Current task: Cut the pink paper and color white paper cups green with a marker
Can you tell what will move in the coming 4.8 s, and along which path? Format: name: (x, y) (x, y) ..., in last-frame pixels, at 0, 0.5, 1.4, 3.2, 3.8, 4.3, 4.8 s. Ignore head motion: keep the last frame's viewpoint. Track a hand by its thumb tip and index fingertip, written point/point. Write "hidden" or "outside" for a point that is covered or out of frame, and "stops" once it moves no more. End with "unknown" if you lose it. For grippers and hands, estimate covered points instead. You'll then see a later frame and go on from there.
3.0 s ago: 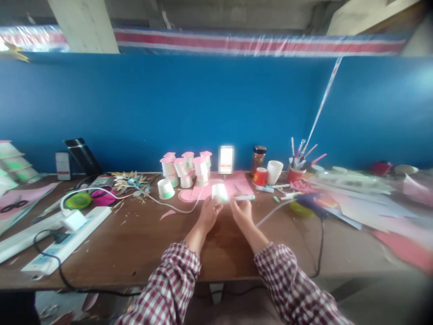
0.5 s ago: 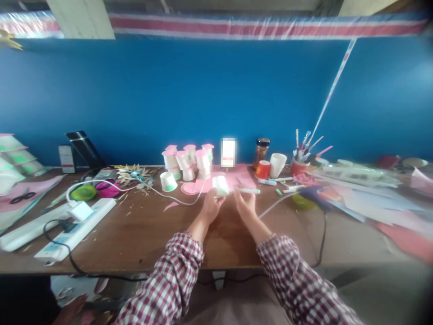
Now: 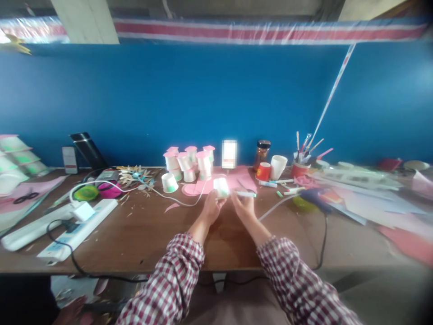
green marker with white barrel: (245, 194) (245, 193) (245, 193) (243, 182) (242, 185) stops
left hand: (216, 189)/(222, 188) (218, 190)/(223, 189) (219, 190)/(224, 190) (210, 183)/(217, 181) (212, 185)/(214, 184) stops
right hand: (233, 191)/(231, 193) (233, 191)/(231, 194) (232, 191)/(230, 193) (235, 176)/(235, 173) (229, 182)/(231, 188) stops

